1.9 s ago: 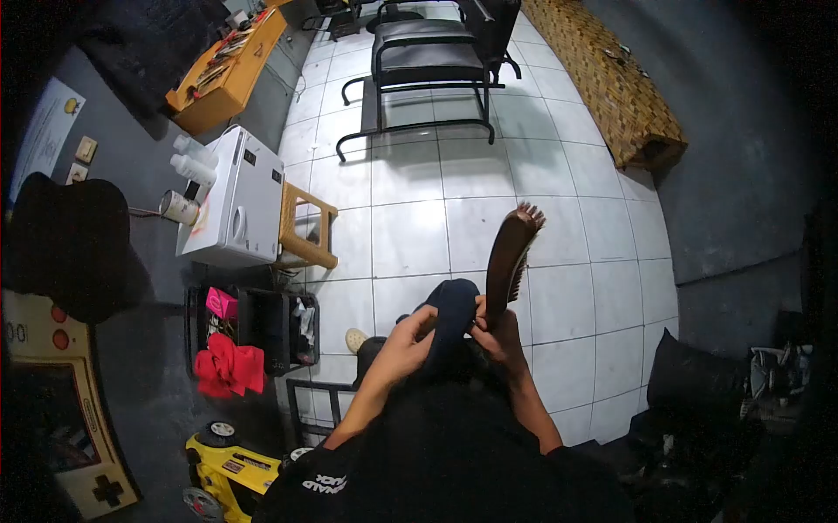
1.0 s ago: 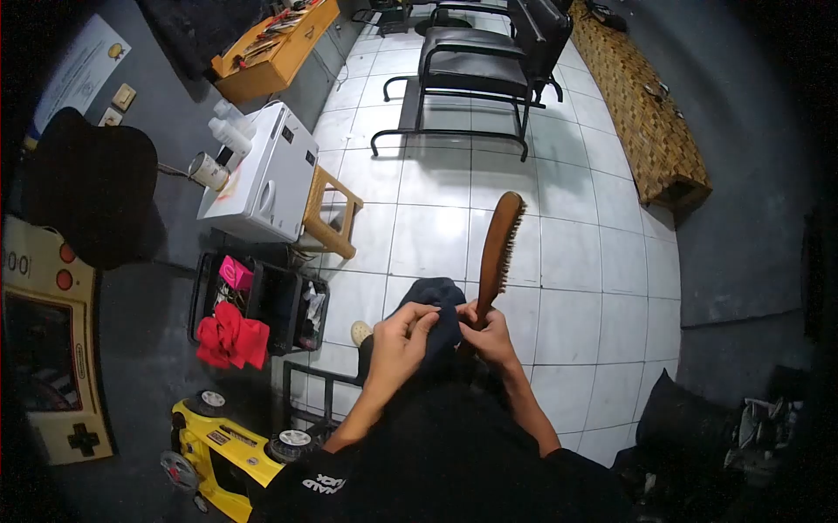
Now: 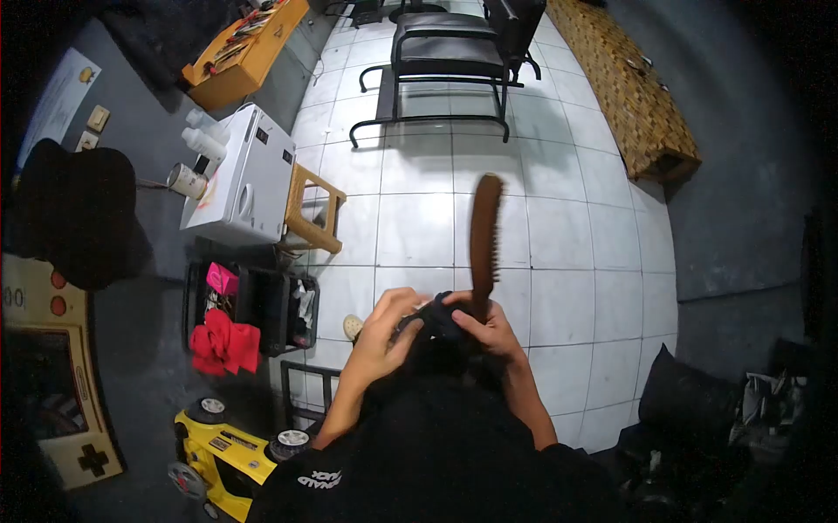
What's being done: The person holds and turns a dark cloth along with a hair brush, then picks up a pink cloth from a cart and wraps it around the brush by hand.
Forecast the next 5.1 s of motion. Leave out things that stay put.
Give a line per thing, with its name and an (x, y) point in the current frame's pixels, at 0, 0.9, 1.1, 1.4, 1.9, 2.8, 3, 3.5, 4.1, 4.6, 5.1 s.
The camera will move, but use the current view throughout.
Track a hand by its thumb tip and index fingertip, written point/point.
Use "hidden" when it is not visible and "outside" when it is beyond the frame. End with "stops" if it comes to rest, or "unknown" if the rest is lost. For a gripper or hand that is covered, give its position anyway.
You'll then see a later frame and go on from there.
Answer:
dark cloth: (437, 323) (443, 295) (437, 276) (412, 301) (409, 298) (377, 285) (367, 221) (310, 284) (355, 293) (331, 293) (357, 297)
wooden hair brush: (484, 245) (482, 251) (508, 257) (502, 258) (495, 259) (468, 249) (441, 259) (473, 332) (468, 305) (462, 280) (425, 303)
left hand: (417, 321)/(423, 300) (438, 296)/(430, 296) (441, 293)/(434, 287) (407, 272)/(407, 255) (381, 250)/(384, 261) (338, 238)/(353, 231) (398, 263)/(402, 241) (324, 305)/(247, 219) (384, 355)/(316, 225) (335, 332)/(285, 215) (340, 365)/(324, 232)
right hand: (456, 316)/(446, 305) (500, 290)/(495, 306) (518, 302)/(475, 319) (436, 308)/(441, 312) (504, 287)/(490, 313) (482, 275)/(465, 302) (450, 311)/(413, 319) (472, 324)/(482, 338) (405, 317)/(402, 311) (476, 295)/(476, 320) (424, 305)/(432, 315)

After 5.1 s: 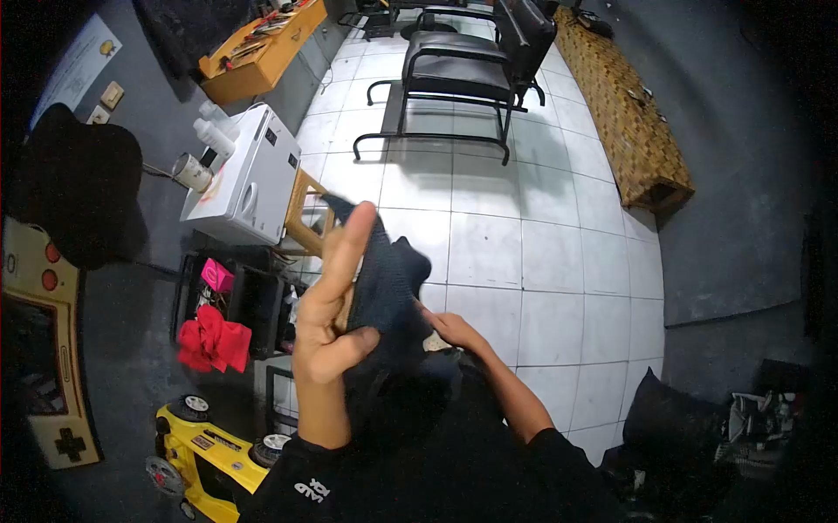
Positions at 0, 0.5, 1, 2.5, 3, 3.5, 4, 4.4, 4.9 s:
dark cloth: (390, 285) (377, 278) (351, 296) (382, 257) (355, 250) (370, 244) (338, 241) (244, 306) (214, 329)
wooden hair brush: (424, 312) (457, 280) (410, 309) (466, 259) (469, 245) (474, 227) (404, 173) (384, 233) (372, 273)
left hand: (366, 352)/(363, 221) (372, 329)/(327, 205) (357, 337)/(284, 206) (408, 288)/(325, 192) (367, 296)/(284, 176) (411, 328)/(402, 217) (336, 297)/(340, 294) (265, 254)/(277, 250) (190, 294)/(204, 289)
right hand: (424, 313)/(430, 325) (468, 304)/(461, 325) (422, 324)/(431, 335) (480, 286)/(468, 316) (456, 352)/(464, 356) (449, 290)/(441, 290) (367, 252)/(376, 252) (381, 343)/(381, 333) (389, 305)/(383, 334)

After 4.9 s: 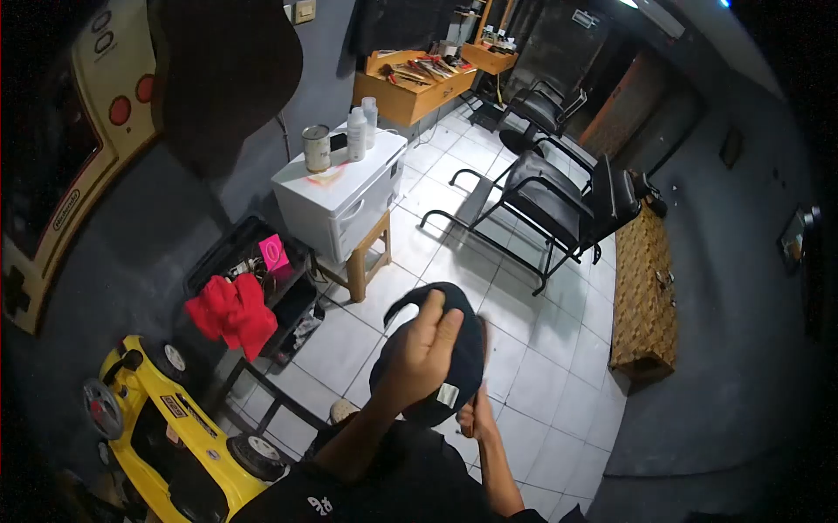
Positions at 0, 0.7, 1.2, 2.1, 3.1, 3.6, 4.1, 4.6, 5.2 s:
dark cloth: (458, 356) (432, 352) (466, 348) (502, 350) (494, 362) (438, 366) (456, 330) (446, 361) (451, 355)
wooden hair brush: (483, 350) (494, 332) (504, 316) (510, 357) (522, 369) (421, 426) (448, 349) (435, 401) (442, 378)
left hand: (455, 314)/(452, 313) (411, 323)/(410, 306) (504, 358)/(496, 358) (499, 362)/(500, 326) (491, 346)/(482, 310) (421, 317)/(400, 277) (458, 332)/(423, 292) (417, 317)/(384, 276) (428, 332)/(372, 301)
right hand: (485, 380)/(469, 401) (435, 425)/(437, 421) (486, 392)/(453, 407) (508, 392)/(475, 410) (518, 411)/(470, 415) (430, 431)/(434, 440) (455, 392)/(427, 408) (440, 410)/(445, 420) (410, 407)/(406, 404)

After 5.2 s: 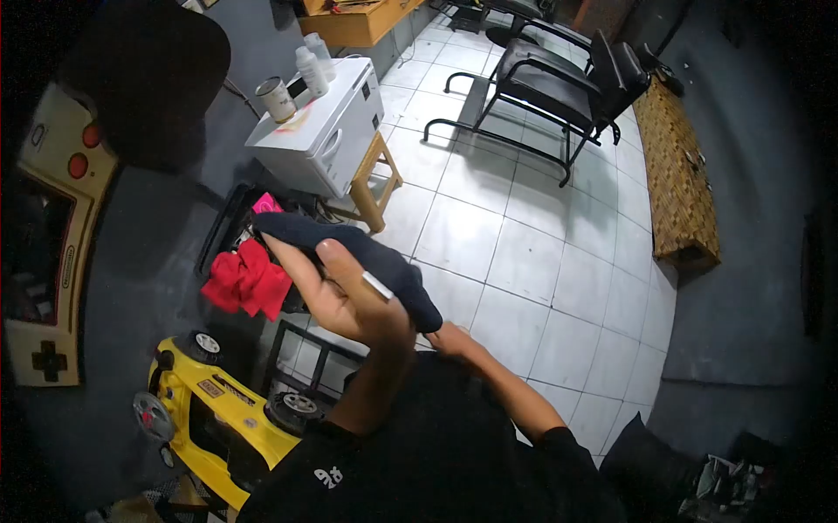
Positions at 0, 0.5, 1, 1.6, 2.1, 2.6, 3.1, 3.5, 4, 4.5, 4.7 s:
dark cloth: (373, 264) (370, 271) (344, 266) (440, 241) (426, 281) (484, 232) (456, 282) (489, 318) (471, 283) (509, 299) (502, 284)
wooden hair brush: (453, 291) (445, 258) (434, 333) (507, 231) (470, 340) (511, 247) (470, 336) (541, 240) (560, 245) (596, 240) (594, 249)
left hand: (319, 240)/(266, 224) (308, 242)/(266, 219) (289, 238)/(255, 213) (428, 242)/(394, 201) (390, 231)/(365, 180) (502, 267)/(487, 197) (443, 235)/(440, 190) (520, 287)/(523, 241) (439, 261)/(444, 261) (503, 306)/(495, 299) (492, 259)/(494, 262)
right hand: (418, 330)/(417, 328) (468, 286)/(463, 312) (435, 339)/(444, 340) (517, 275)/(472, 294) (472, 344)/(480, 351) (506, 296)/(465, 289) (471, 339)/(480, 347) (543, 276)/(507, 265) (503, 299)/(514, 282) (531, 285)/(541, 278) (579, 304)/(532, 284)

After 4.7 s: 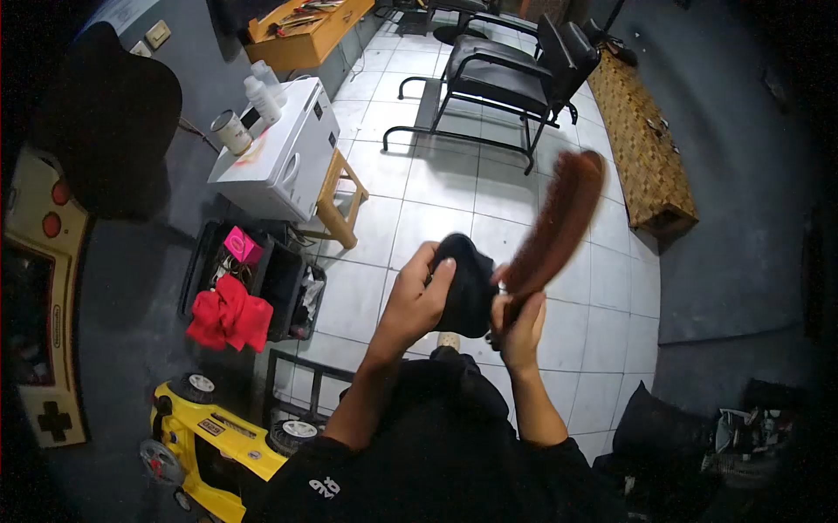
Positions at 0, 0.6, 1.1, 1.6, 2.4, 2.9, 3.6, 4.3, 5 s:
dark cloth: (465, 285) (404, 275) (421, 251) (402, 293) (440, 296) (459, 274) (441, 275) (386, 306) (391, 258)
wooden hair brush: (553, 235) (465, 329) (457, 269) (450, 307) (499, 235) (560, 236) (472, 292) (461, 360) (458, 321)
left hand: (450, 262)/(454, 264) (372, 237)/(376, 210) (431, 243)/(445, 263) (392, 251)/(386, 259) (427, 286)/(424, 286) (462, 275)/(457, 287) (435, 259)/(442, 284) (340, 247)/(368, 277) (388, 265)/(385, 232)
right hand: (544, 293)/(496, 280) (469, 340)/(480, 350) (464, 322)/(430, 321) (463, 324)/(468, 338) (452, 296)/(454, 282) (547, 300)/(484, 274) (486, 306)/(475, 330) (463, 359)/(475, 364) (428, 334)/(433, 344)

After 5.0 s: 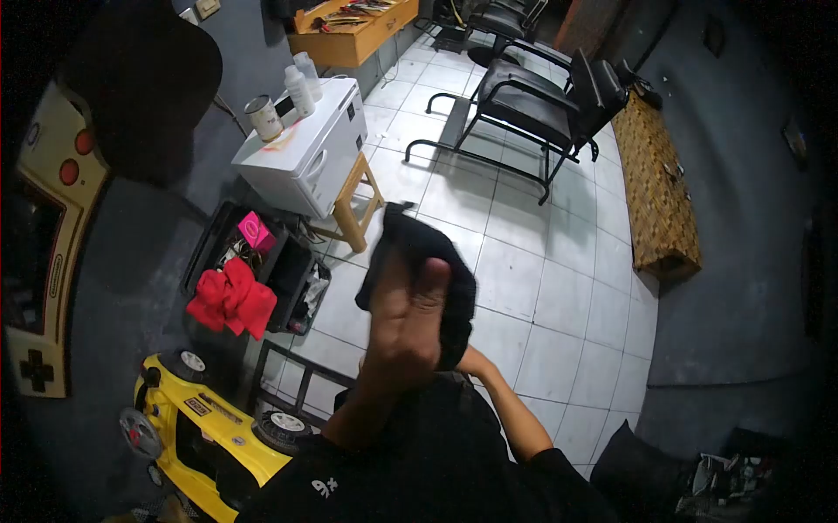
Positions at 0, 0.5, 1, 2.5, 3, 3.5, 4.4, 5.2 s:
dark cloth: (439, 261) (420, 278) (413, 280) (433, 246) (407, 258) (451, 272) (442, 267) (374, 279)
wooden hair brush: (462, 337) (465, 300) hidden (486, 267) (437, 349) (499, 278) (494, 285) (447, 344)
left hand: (439, 266)/(433, 237) (402, 250)/(412, 242) (396, 252)/(390, 229) (437, 270)/(426, 200) (408, 270)/(383, 202) (476, 316)/(434, 210) (473, 320)/(397, 201) (390, 300)/(302, 198)
right hand: (434, 344)/(436, 355) (478, 323)/(472, 347) (421, 352)/(429, 356) (500, 297)/(477, 327) (441, 350)/(449, 363) (508, 305)/(484, 337) (504, 309)/(490, 334) (456, 356)/(464, 369)

